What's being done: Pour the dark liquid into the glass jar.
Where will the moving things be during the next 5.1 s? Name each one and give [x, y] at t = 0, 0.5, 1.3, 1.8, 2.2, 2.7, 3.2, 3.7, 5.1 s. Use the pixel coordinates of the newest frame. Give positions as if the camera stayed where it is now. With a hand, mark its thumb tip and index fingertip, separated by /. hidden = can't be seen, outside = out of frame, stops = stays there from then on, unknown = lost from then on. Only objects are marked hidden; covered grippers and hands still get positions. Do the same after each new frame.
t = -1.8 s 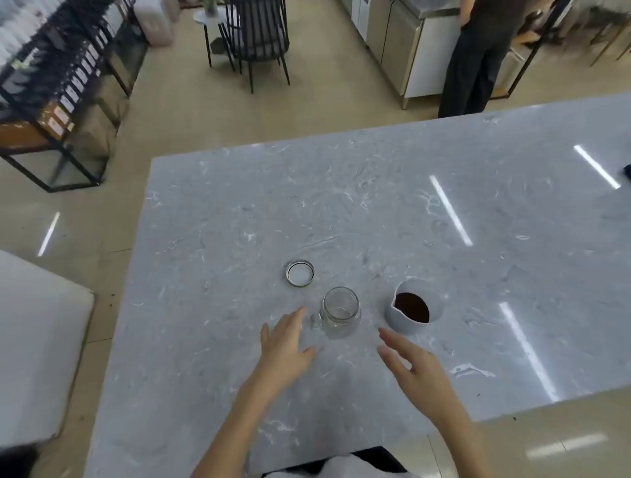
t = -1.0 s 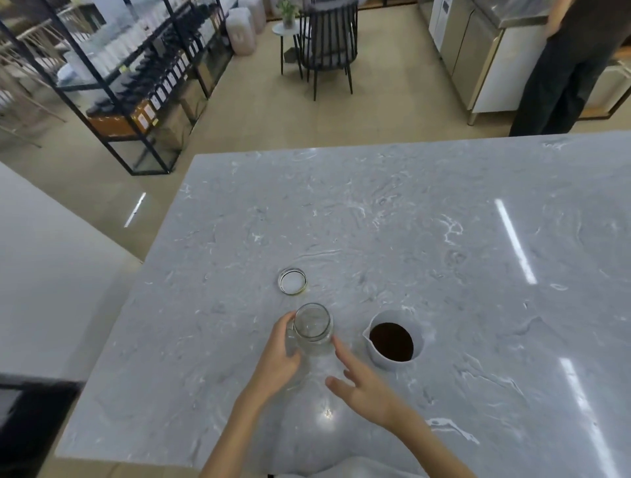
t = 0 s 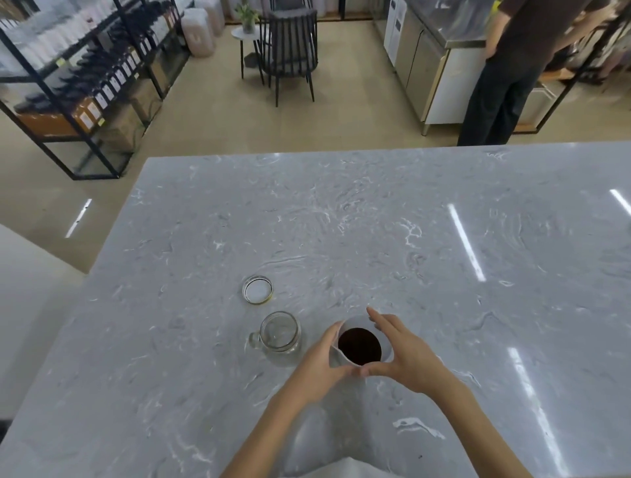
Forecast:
glass jar with handle: [280, 336] [280, 336] [280, 336] [286, 335] [303, 339] [317, 340] [331, 320] [334, 310] [396, 258]
translucent plastic measuring cup: [362, 344] [361, 345] [360, 352] [358, 351] [361, 350] [379, 335] [393, 294] [403, 275] [423, 192]
left hand: [364, 371]/[343, 319] [367, 371]/[355, 319] [353, 383]/[339, 321] [298, 375]/[284, 308] [318, 380]/[299, 317] [327, 370]/[313, 315] [339, 357]/[327, 300] [343, 350]/[330, 280] [427, 285]/[394, 245]
right hand: [356, 371]/[368, 303] [357, 380]/[365, 311] [353, 377]/[355, 321] [352, 369]/[353, 323] [351, 369]/[358, 323] [383, 348]/[392, 304] [387, 319]/[377, 258] [399, 307]/[380, 246] [429, 229]/[380, 190]

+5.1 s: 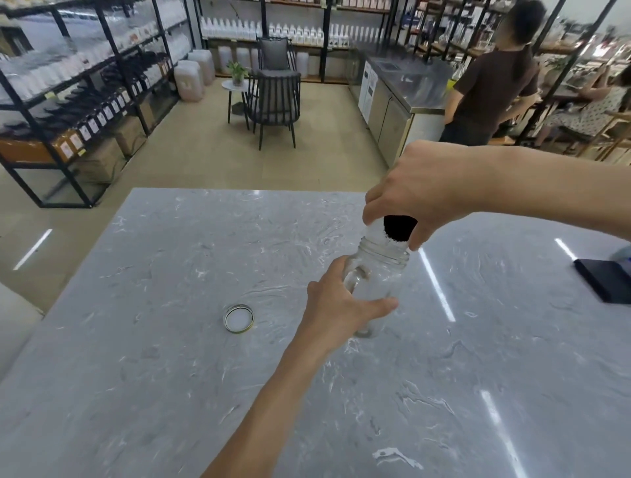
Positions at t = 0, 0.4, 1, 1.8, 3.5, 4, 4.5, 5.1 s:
glass jar with handle: [375, 279] [379, 273] [386, 265] [367, 267] [398, 219] [414, 201] [432, 187] [355, 237]
translucent plastic measuring cup: [396, 223] [398, 220] [404, 210] [385, 219] [437, 125] [453, 102] [470, 76] [423, 179]
left hand: [402, 300]/[373, 268] [405, 291]/[365, 250] [413, 280]/[376, 239] [395, 285]/[361, 242] [428, 235]/[391, 192] [445, 217]/[407, 174] [464, 206]/[424, 167] [376, 267]/[361, 215]
right hand: [402, 253]/[361, 220] [417, 245]/[382, 218] [429, 229]/[401, 206] [408, 225]/[384, 201] [447, 189]/[404, 162] unknown

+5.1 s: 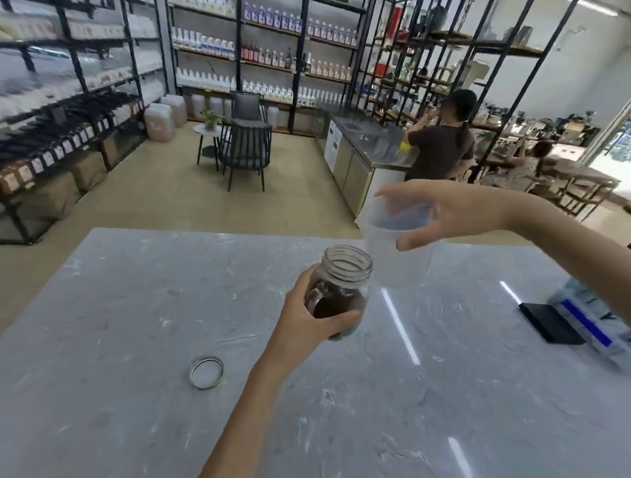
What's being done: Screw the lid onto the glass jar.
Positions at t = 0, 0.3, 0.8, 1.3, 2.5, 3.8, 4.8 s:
glass jar with handle: [340, 291] [281, 316] [251, 419] [248, 443] [239, 430] stops
translucent plastic measuring cup: [398, 239] [361, 283] [338, 407] [326, 431] [326, 417] stops
gold metal jar lid: [206, 373] [206, 373] [206, 373] [206, 373] [206, 373] [211, 374] [295, 403]
left hand: [357, 318]/[343, 269] [289, 350]/[274, 299] [260, 454]/[244, 397] outside/[235, 426] outside/[219, 417] [215, 391]/[212, 357] [251, 461]/[238, 390]
right hand: [398, 243]/[373, 199] [366, 280]/[352, 237] [321, 430]/[329, 371] [317, 458]/[322, 388] [322, 450]/[327, 381] [220, 335]/[221, 358] [303, 399]/[290, 391]

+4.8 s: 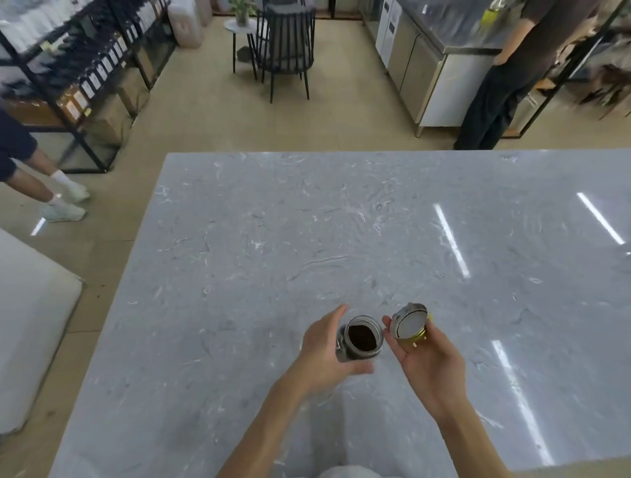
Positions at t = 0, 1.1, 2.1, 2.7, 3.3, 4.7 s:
glass jar with handle: [359, 340] [351, 345] [354, 343] [348, 350] [352, 362] [353, 374]
gold metal jar lid: [410, 322] [361, 337] [361, 335] [359, 346] [360, 359] [360, 369]
left hand: [374, 367]/[345, 307] [369, 371]/[357, 318] [366, 367]/[351, 315] [357, 372]/[359, 324] [341, 380]/[355, 330] [338, 387]/[362, 343]
right hand: [422, 321]/[405, 312] [360, 356]/[341, 319] [362, 315]/[365, 307] [346, 363]/[334, 338] [363, 372]/[337, 359] [366, 386]/[337, 347]

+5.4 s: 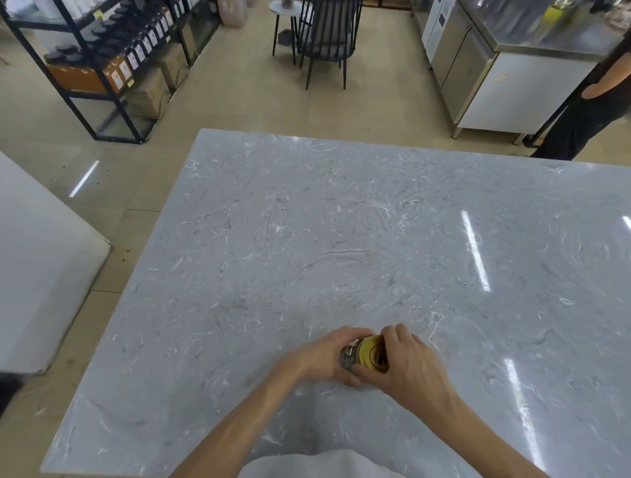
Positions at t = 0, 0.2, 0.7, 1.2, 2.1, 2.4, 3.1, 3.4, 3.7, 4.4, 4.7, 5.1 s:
gold metal jar lid: [375, 353] [376, 353] [377, 370] [379, 354] [378, 357] [378, 359] [377, 357] stops
left hand: [368, 389]/[383, 339] [383, 387]/[373, 353] [360, 389]/[377, 345] [354, 377]/[375, 336] [366, 382]/[369, 332] [363, 380]/[369, 330] [363, 379]/[370, 330] [360, 381]/[374, 333] [365, 383]/[374, 336] [363, 378]/[365, 327] stops
right hand: [352, 367]/[381, 344] [348, 356]/[390, 349] [386, 368]/[347, 363] [385, 361]/[351, 331] [387, 378]/[353, 346] [379, 376]/[351, 341] [375, 377]/[348, 342] [373, 376]/[350, 339] [351, 364]/[378, 332] [372, 376]/[357, 336] stops

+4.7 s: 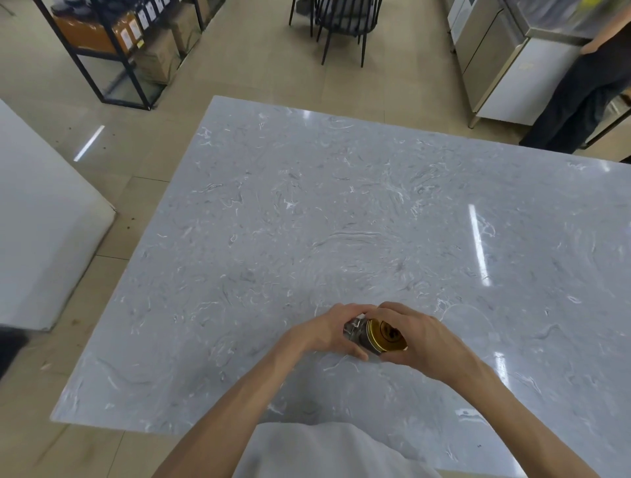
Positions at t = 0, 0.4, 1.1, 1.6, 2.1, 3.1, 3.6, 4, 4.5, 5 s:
glass jar with handle: [366, 333] [364, 333] [363, 328] [373, 334] [347, 323] [349, 320] [360, 309] [347, 260] [338, 244] [338, 244]
gold metal jar lid: [386, 333] [385, 334] [381, 329] [387, 331] [360, 321] [360, 313] [365, 297] [349, 250] [339, 230] [339, 230]
left hand: [367, 359]/[373, 311] [368, 359]/[373, 310] [370, 359]/[375, 313] [370, 358]/[371, 307] [357, 337]/[370, 310] [365, 332]/[347, 310] [354, 345]/[324, 308] [347, 286]/[329, 244] [334, 263]/[310, 216] [427, 346]/[423, 310]
right hand: [377, 358]/[364, 313] [373, 356]/[363, 313] [360, 338]/[383, 309] [404, 313]/[419, 286] [348, 321]/[348, 304] [342, 312]/[347, 292] [374, 317]/[391, 294] [350, 275]/[362, 251] [362, 279]/[367, 254] [493, 337]/[507, 325]

